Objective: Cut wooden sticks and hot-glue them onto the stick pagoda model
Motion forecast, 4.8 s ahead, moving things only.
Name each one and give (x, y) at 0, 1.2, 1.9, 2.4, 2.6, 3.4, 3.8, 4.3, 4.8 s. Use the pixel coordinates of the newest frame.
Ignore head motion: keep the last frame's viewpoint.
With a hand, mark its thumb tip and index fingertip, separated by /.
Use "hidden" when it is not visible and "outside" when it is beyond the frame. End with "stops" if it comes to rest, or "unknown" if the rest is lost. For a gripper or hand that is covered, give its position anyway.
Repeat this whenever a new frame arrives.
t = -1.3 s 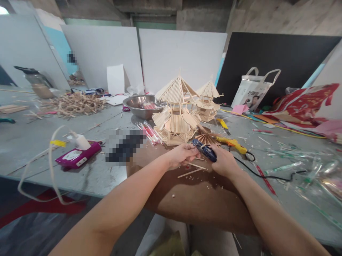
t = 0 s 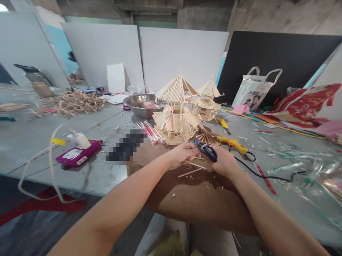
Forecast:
left hand: (202, 149)/(199, 157) (202, 148)/(203, 152) (202, 147)/(199, 154) (199, 146)/(201, 149) (201, 147)/(202, 153) (202, 147)/(199, 155) (200, 147)/(200, 153) (203, 148)/(200, 156) (197, 143)/(192, 152)
right hand: (210, 160)/(206, 150) (211, 158)/(208, 149) (211, 159)/(208, 153) (210, 158)/(209, 152) (211, 158)/(208, 149) (211, 158)/(209, 153) (209, 158)/(208, 149) (210, 159)/(203, 144) (205, 157)/(209, 144)

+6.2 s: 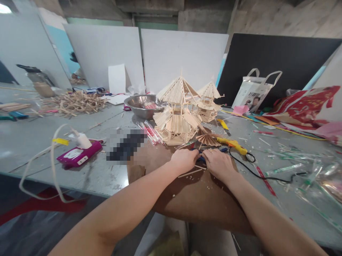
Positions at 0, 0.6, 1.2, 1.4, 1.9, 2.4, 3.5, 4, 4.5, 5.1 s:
blue cutting pliers: (204, 160) (204, 159) (212, 161) stops
yellow hot glue gun: (235, 146) (235, 146) (235, 146) (235, 146) (235, 146) (235, 146) (233, 145) (238, 130) (239, 133) (230, 139)
long wooden stick: hidden hidden (201, 151) (201, 154) (202, 155) (211, 174) stops
short cut wooden sticks: hidden hidden hidden hidden hidden (200, 146) (196, 145) (193, 138) stops
left hand: (200, 156)/(195, 156) (200, 152)/(195, 155) (194, 148)/(197, 145) (198, 149)/(198, 149) (200, 151)/(201, 154) (201, 149)/(203, 144) (198, 145)/(196, 148) (194, 141)/(193, 144) stops
right hand: (204, 155)/(205, 157) (207, 151)/(206, 155) (204, 152)/(205, 156) (203, 152)/(205, 160) (201, 157)/(201, 163) (202, 153)/(201, 156) (236, 147)/(240, 148) (237, 140)/(239, 140) (231, 138)/(232, 142) (221, 143)/(220, 140)

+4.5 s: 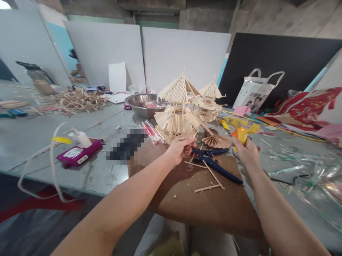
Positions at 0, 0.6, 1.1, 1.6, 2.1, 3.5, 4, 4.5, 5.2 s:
yellow hot glue gun: (241, 133) (233, 139) (225, 146) (222, 147) (222, 147) (227, 145) (230, 144) stops
short cut wooden sticks: (195, 137) (194, 136) (194, 137) (195, 137) (194, 137) (195, 137) (193, 130) (188, 112) (184, 104)
left hand: (194, 139)/(196, 141) (194, 139)/(195, 141) (194, 139)/(195, 142) (194, 138)/(195, 142) (194, 139)/(194, 143) (196, 139)/(195, 143) (194, 133)/(190, 137) (190, 116)/(186, 119) (187, 105)/(183, 108)
right hand: (233, 138)/(234, 143) (223, 144)/(222, 140) (216, 150)/(217, 154) (212, 152)/(216, 157) (212, 152)/(216, 157) (217, 147)/(219, 151) stops

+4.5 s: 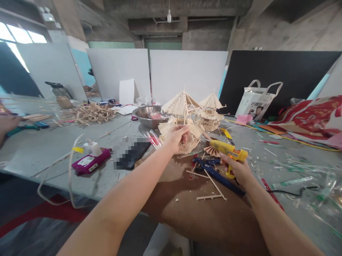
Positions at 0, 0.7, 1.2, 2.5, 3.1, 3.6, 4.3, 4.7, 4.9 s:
short cut wooden sticks: (189, 124) (186, 116) (187, 115) stops
left hand: (191, 127)/(188, 130) (189, 117)/(185, 119) (188, 116)/(185, 118) (188, 115)/(184, 118) (188, 115)/(184, 118) (188, 115)/(184, 118) (185, 114)/(185, 118) stops

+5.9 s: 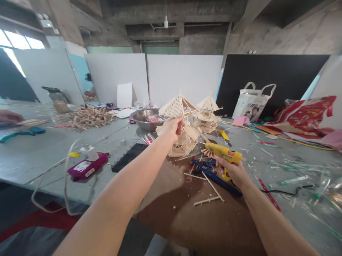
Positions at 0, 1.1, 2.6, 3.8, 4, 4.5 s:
short cut wooden sticks: (183, 117) (183, 116) (188, 140) (183, 115) stops
left hand: (184, 116)/(180, 120) (184, 117)/(181, 121) (190, 139)/(184, 148) (185, 115)/(183, 119) stops

